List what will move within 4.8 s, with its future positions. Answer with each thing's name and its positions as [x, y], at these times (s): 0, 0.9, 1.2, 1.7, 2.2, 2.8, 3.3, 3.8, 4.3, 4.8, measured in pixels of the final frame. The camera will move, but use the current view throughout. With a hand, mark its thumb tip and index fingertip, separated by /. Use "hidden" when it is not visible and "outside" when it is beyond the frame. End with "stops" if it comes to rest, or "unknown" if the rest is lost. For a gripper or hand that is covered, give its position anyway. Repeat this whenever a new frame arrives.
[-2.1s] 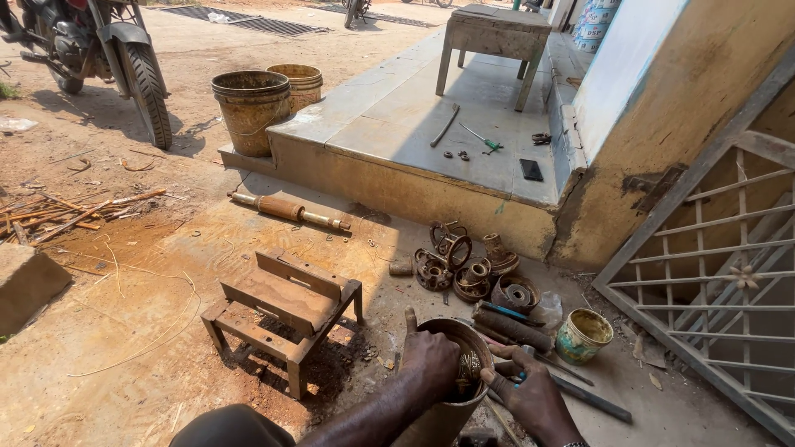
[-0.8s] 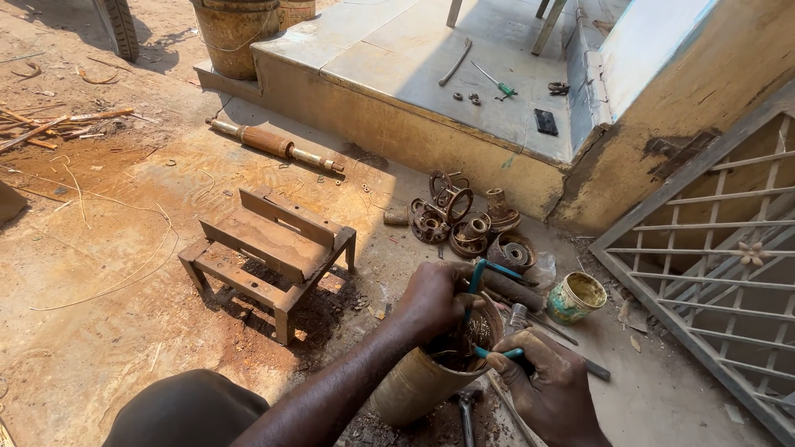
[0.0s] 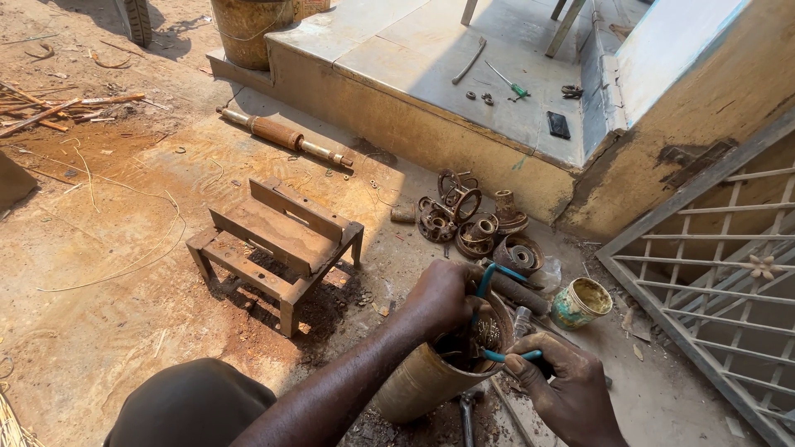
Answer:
teal-handled cutting pliers: [479, 332] [483, 338] [483, 317] [571, 325] [523, 356] [519, 357] [531, 360] [507, 362] [503, 367] [498, 372]
cylindrical motor casing with wire windings: [437, 368] [437, 368] [437, 368] [451, 368] [448, 361] [449, 367] [446, 365] [443, 360] [473, 354] [423, 338]
left hand: [488, 308]/[484, 288] [499, 294]/[492, 291] [461, 245]/[450, 250] [471, 361]/[502, 282] [446, 346]/[456, 270] [481, 357]/[528, 312] [501, 331]/[507, 328] [453, 313]/[430, 282] [479, 298]/[481, 286] [454, 298]/[452, 257]
right hand: [508, 362]/[512, 354] [481, 347]/[512, 294] [475, 307]/[487, 275] [538, 309]/[552, 297] [493, 347]/[509, 313] [488, 351]/[506, 324] [499, 353]/[496, 336] [491, 316]/[487, 306] [518, 329]/[527, 309] [431, 359]/[462, 343]

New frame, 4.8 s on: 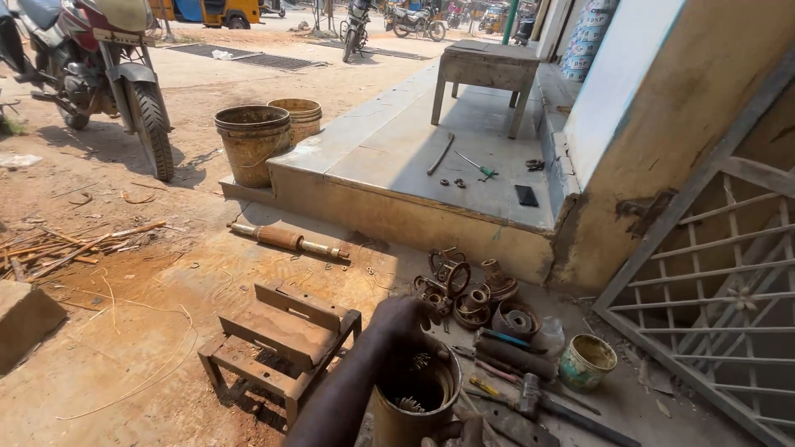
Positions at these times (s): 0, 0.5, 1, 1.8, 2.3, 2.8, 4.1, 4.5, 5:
teal-handled cutting pliers: [482, 421] [473, 426] outside [478, 379] [530, 356] [467, 358] [489, 392] [506, 429] [536, 385]
cylindrical motor casing with wire windings: [414, 400] [424, 414] [430, 435] [425, 420] [431, 423] [426, 419] [429, 423] [435, 426] [430, 422]
left hand: [437, 356]/[433, 319] [438, 367]/[423, 336] [470, 360]/[465, 343] [422, 350]/[429, 338] [414, 390]/[422, 353] [421, 360]/[415, 348] [439, 396]/[463, 338] [426, 410]/[447, 332] [430, 411]/[439, 330]
right hand: [429, 422]/[457, 402] [446, 441]/[461, 409] outside/[459, 426] [458, 407]/[464, 337] [468, 344]/[471, 349] [459, 375]/[457, 343] [457, 354]/[454, 350] [476, 360]/[481, 358] [559, 364]/[580, 311]

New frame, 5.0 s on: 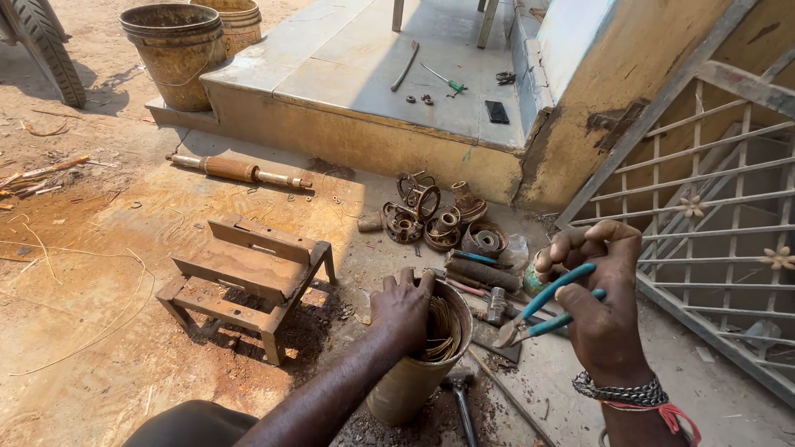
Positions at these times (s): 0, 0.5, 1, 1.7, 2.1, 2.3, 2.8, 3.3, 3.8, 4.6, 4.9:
teal-handled cutting pliers: [534, 318] [508, 324] [496, 315] [442, 307] [440, 310] [442, 312] [451, 311] [525, 336] [474, 302] [494, 303] [461, 301]
left hand: [419, 345]/[425, 267] [430, 337]/[436, 276] [451, 310]/[473, 270] [445, 271]/[443, 258] [446, 279]/[444, 259] [449, 287]/[450, 268] [419, 305]/[415, 248] [415, 311]/[413, 274] [427, 344]/[432, 254] [421, 345]/[446, 299] [457, 306]/[458, 297]
right hand: [558, 296]/[583, 242] [525, 302]/[558, 273] [511, 295]/[551, 273] [458, 332]/[462, 334] [457, 335]/[459, 334] [456, 323]/[461, 318] [507, 265]/[493, 283] [433, 340]/[455, 280] [462, 305]/[466, 283] [509, 264]/[528, 269] [476, 298]/[483, 250]

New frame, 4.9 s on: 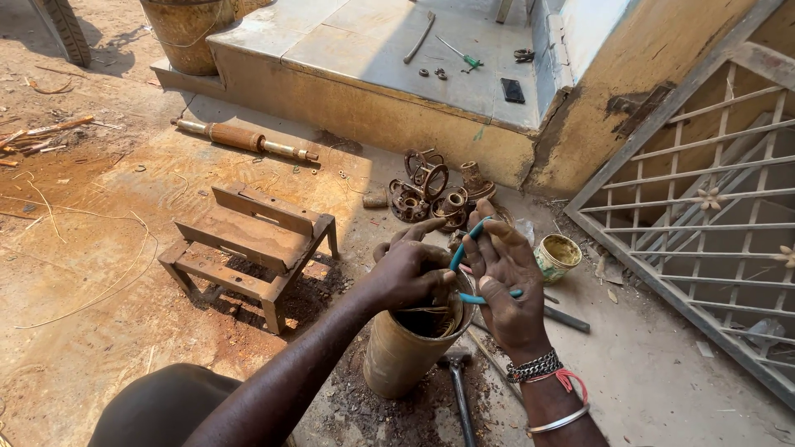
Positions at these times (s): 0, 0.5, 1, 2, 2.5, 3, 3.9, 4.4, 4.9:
teal-handled cutting pliers: [460, 278] [454, 288] [445, 290] [495, 300] [460, 280] [491, 317] [507, 286] [443, 265] [443, 291]
left hand: [455, 282]/[456, 273] [448, 270]/[457, 259] [435, 270]/[436, 264] [410, 304]/[410, 241] [387, 281]/[401, 252] [432, 331]/[458, 255] [488, 282]/[499, 253] [440, 223]/[441, 189] [439, 243]/[435, 217]
right hand: [477, 276]/[488, 226] [464, 304]/[475, 247] [457, 314]/[453, 273] [432, 312]/[445, 253] [457, 293]/[455, 258] [463, 278]/[472, 281] [514, 250]/[547, 262] [480, 288]/[481, 275] [478, 327]/[474, 320]

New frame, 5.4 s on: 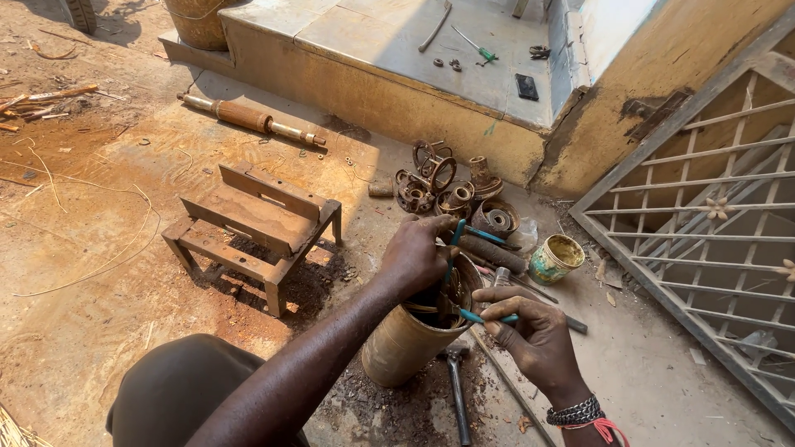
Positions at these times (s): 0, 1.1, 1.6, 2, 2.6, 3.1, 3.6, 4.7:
teal-handled cutting pliers: [455, 293] [547, 266] [529, 315] [490, 275] [501, 314] [535, 314] [551, 310] [456, 290]
left hand: [456, 253]/[454, 224] [432, 319]/[455, 240] [417, 277]/[424, 245] [411, 277]/[423, 247] [443, 322]/[475, 246] [441, 318]/[479, 256] [447, 301]/[476, 249] [466, 228]/[463, 214]
right hand: [484, 326]/[481, 318] [552, 233]/[562, 252] [440, 326]/[469, 246] [475, 286]/[478, 271] [479, 266]/[479, 264] [524, 264]/[527, 257] [569, 251]/[573, 229] [489, 332]/[513, 279]

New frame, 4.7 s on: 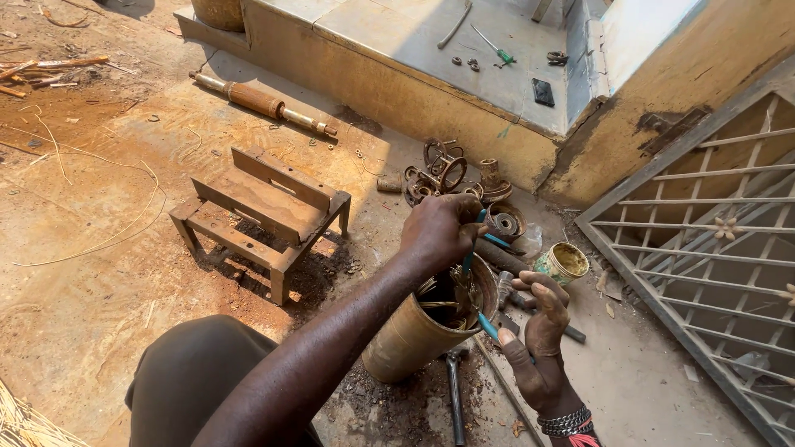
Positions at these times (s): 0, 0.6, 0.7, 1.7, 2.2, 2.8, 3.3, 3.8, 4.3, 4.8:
teal-handled cutting pliers: [472, 291] [464, 294] [463, 295] [489, 276] [521, 312] [499, 269] [502, 277] [551, 292] [546, 276] [483, 281]
cylindrical motor casing with wire windings: [422, 323] [422, 323] [422, 323] [422, 323] [428, 324] [432, 320] [431, 327] [433, 325] [432, 317] [438, 309]
left hand: [485, 229]/[482, 215] [477, 234]/[476, 214] [476, 236]/[473, 216] [446, 227]/[432, 153] [426, 299]/[431, 235] [421, 282]/[440, 239] [446, 320]/[486, 256] [435, 313]/[475, 247] [438, 285]/[442, 268] [451, 304]/[433, 287]
right hand: [504, 335]/[534, 284] [493, 335]/[524, 278] [492, 335]/[524, 278] [523, 226]/[505, 241] [458, 323]/[486, 255] [485, 287]/[494, 280] [474, 274]/[492, 280] [542, 284]/[535, 264] [579, 272]/[596, 249] [490, 296]/[501, 233]

